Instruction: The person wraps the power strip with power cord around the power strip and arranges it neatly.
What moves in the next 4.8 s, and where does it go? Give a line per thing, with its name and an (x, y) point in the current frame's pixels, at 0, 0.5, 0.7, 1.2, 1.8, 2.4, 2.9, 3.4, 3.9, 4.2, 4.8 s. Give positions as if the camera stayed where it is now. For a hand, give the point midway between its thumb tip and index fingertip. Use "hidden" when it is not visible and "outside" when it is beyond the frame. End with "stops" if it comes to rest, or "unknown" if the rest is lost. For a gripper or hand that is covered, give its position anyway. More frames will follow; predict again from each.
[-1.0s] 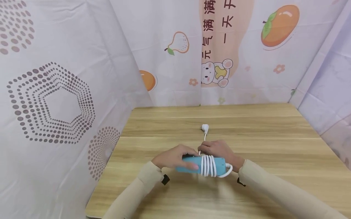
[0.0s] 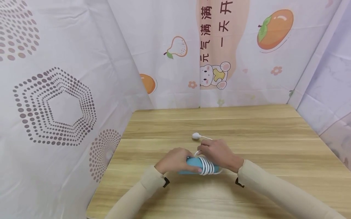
blue power strip with white cord: (201, 166) (200, 160) (198, 157) (190, 148) (188, 145) (187, 141) (188, 139) (190, 139) (193, 142) (195, 146) (200, 170)
left hand: (195, 171) (195, 165) (194, 163) (187, 156) (185, 150) (184, 147) (186, 143) (187, 141) (189, 143) (191, 148) (196, 172)
right hand: (197, 155) (197, 153) (198, 151) (199, 149) (200, 149) (197, 149) (197, 149) (197, 151) (197, 154) (197, 155) (198, 163)

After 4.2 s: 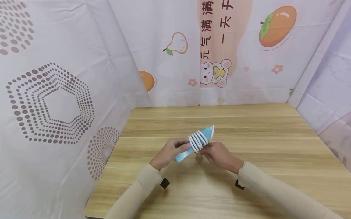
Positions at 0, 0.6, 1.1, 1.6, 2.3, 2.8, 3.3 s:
blue power strip with white cord: (195, 144) (200, 168) (201, 174) (204, 172) (205, 169) (206, 166) (204, 160)
left hand: (191, 146) (195, 170) (196, 176) (196, 174) (199, 172) (201, 170) (200, 162)
right hand: (197, 154) (198, 161) (197, 162) (198, 160) (199, 157) (202, 154) (200, 147)

